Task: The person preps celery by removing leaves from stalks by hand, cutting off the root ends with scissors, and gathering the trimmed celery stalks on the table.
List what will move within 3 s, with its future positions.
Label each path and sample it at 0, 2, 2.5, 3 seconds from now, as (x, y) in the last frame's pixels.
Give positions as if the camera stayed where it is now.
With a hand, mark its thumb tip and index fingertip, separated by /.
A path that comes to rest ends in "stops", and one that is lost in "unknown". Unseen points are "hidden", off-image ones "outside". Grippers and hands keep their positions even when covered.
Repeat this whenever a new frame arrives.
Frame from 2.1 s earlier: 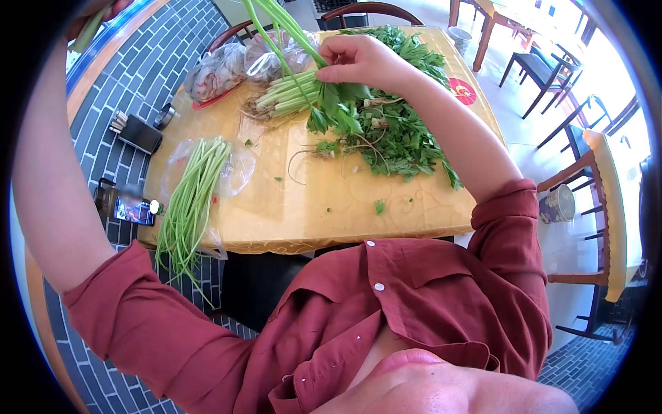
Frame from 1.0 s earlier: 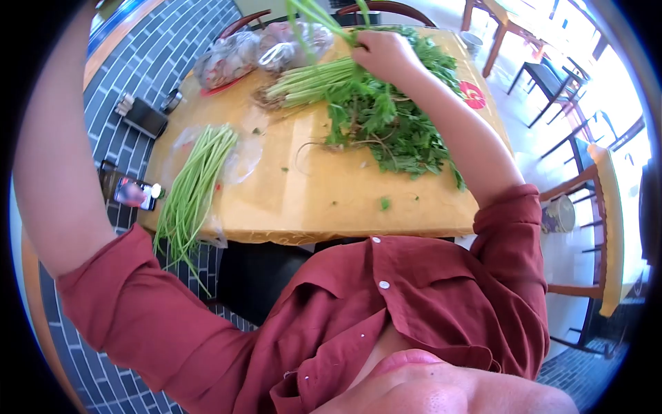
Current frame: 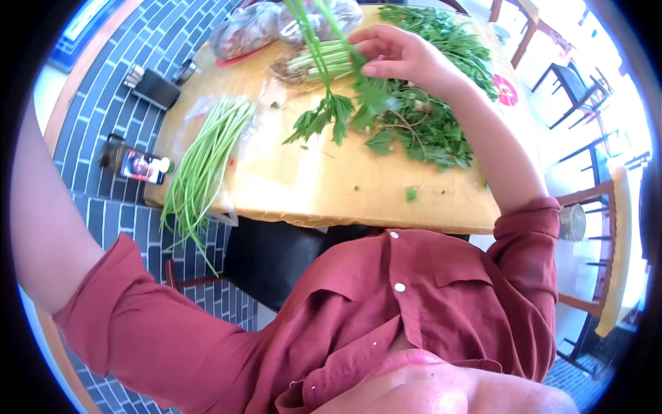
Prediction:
leafy celery bunch: (319, 33) hidden hidden (279, 57)

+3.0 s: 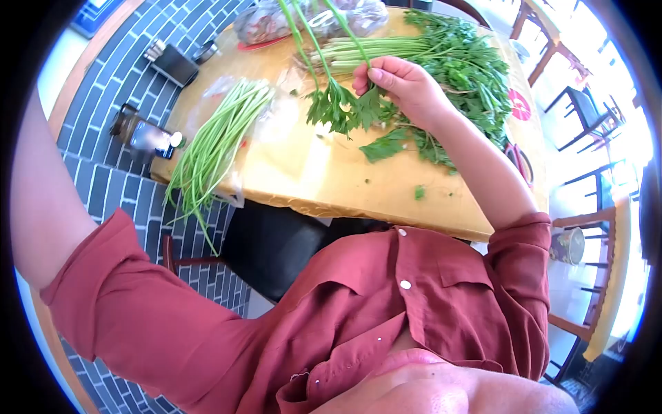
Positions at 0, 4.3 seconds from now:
right hand: (372, 72)/(356, 72) (425, 116)/(417, 112)

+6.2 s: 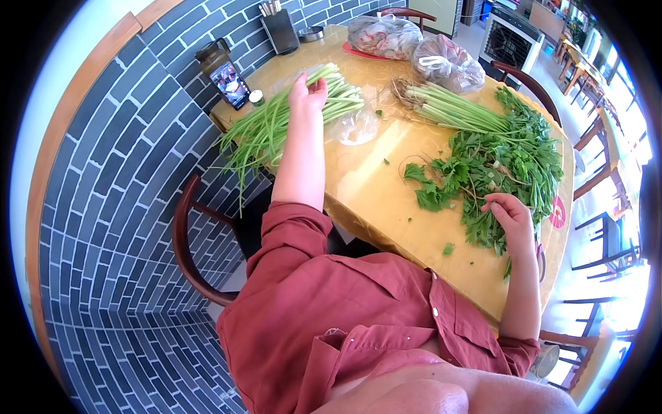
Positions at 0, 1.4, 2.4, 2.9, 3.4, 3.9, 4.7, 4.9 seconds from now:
single thin celery stalk: hidden hidden hidden (492, 113) (510, 98) (514, 98) (486, 83) (482, 89)
left hand: (302, 74)/(307, 74) (441, 131)/(443, 121) (458, 125)/(463, 120) (459, 93)/(460, 89) (475, 78)/(476, 70) (492, 91)/(484, 85) (510, 129)/(514, 136) (513, 133)/(516, 139)
right hand: (494, 205)/(488, 198) (504, 198)/(505, 178) (498, 211)/(497, 196) (501, 209)/(501, 191) (533, 158)/(537, 144) (531, 154)/(525, 149) (514, 164)/(514, 161) (515, 163)/(518, 165)

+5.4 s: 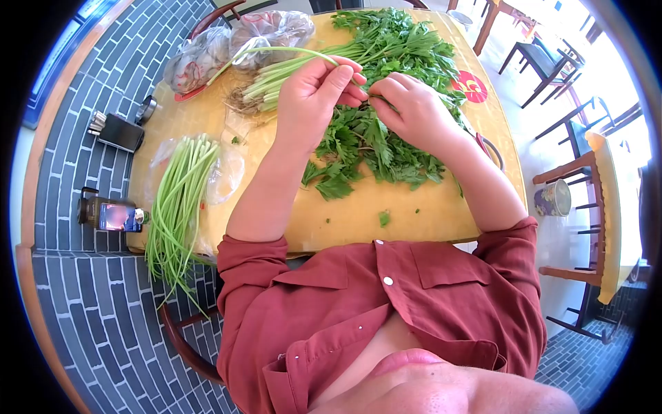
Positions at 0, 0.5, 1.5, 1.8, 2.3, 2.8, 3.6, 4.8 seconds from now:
single thin celery stalk: (287, 49) (259, 50) (259, 43) (374, 100) (251, 41) (292, 77) (271, 219) (254, 99)
left hand: (345, 67)/(356, 69) (310, 55)/(323, 51) (306, 64)/(332, 73) (352, 175)/(357, 197) (185, 125)/(203, 157) (238, 169)/(258, 193) (264, 190)/(286, 223) (336, 76)/(339, 72)
right hand: (376, 102)/(379, 96) (392, 100)/(386, 91) (383, 91)/(373, 60) (400, 68)/(410, 22) (420, 58)/(412, 47) (397, 75)/(394, 51) (397, 69)/(395, 57) (390, 83)/(385, 79)

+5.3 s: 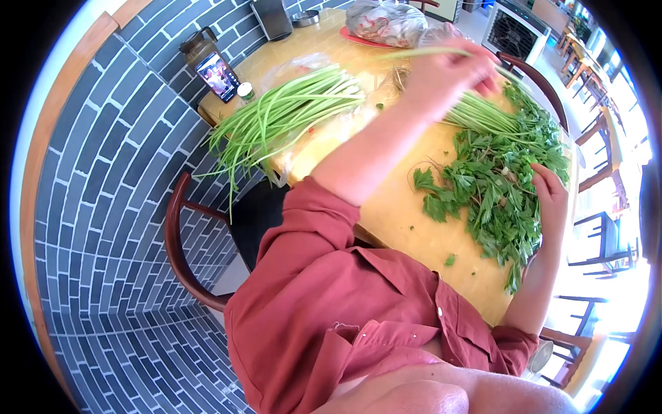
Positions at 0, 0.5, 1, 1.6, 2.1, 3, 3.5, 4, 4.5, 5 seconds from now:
single thin celery stalk: (445, 51) (277, 100) hidden hidden hidden hidden hidden hidden hidden hidden
celery bunch with roots: hidden hidden hidden hidden hidden (481, 106) (486, 109) (495, 102) (495, 113) (570, 50)
left hand: (489, 63)/(494, 63) (314, 64)/(319, 66) (309, 68)/(330, 75) (522, 177)/(523, 169) (535, 192)/(530, 183) (463, 83)/(470, 83) (461, 94)/(471, 97) (474, 94)/(480, 90) (478, 118)/(483, 102) (560, 35)/(546, 13)
right hand: (538, 176)/(537, 165) (532, 186)/(531, 178) (538, 182)/(534, 176) (541, 185)/(536, 182) (532, 186)/(533, 183) (541, 185)/(537, 185) (543, 184)/(539, 184) (544, 184)/(541, 184) (551, 189)/(548, 187) (542, 193)/(541, 188)

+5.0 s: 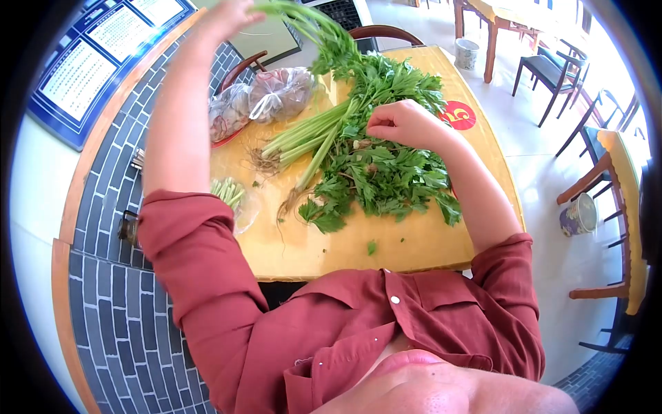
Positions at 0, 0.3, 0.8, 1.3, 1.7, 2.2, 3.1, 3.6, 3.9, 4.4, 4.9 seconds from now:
celery bunch with roots: (290, 12) (344, 27) (322, 98) (327, 167) (343, 175) (363, 152) (308, 144) (310, 143) (308, 140) (311, 141) (313, 141)
left hand: (271, 16)/(257, 11) outside (320, 110)/(324, 120) (318, 189)/(336, 193) (334, 149)/(357, 164) (350, 186)/(365, 185) (304, 129)/(315, 136) (314, 136)/(324, 143) (314, 133)/(320, 134) (314, 134)/(319, 133) (308, 136)/(310, 137)
right hand: (372, 134)/(374, 129) (371, 140)/(373, 135) (373, 97)/(360, 95) (352, 122)/(340, 126) (356, 118)/(348, 122) (375, 85)/(363, 88) (337, 172)/(334, 176) (332, 173)/(345, 167) (339, 177)/(346, 169) (339, 167)/(338, 156) (336, 156)/(333, 161)

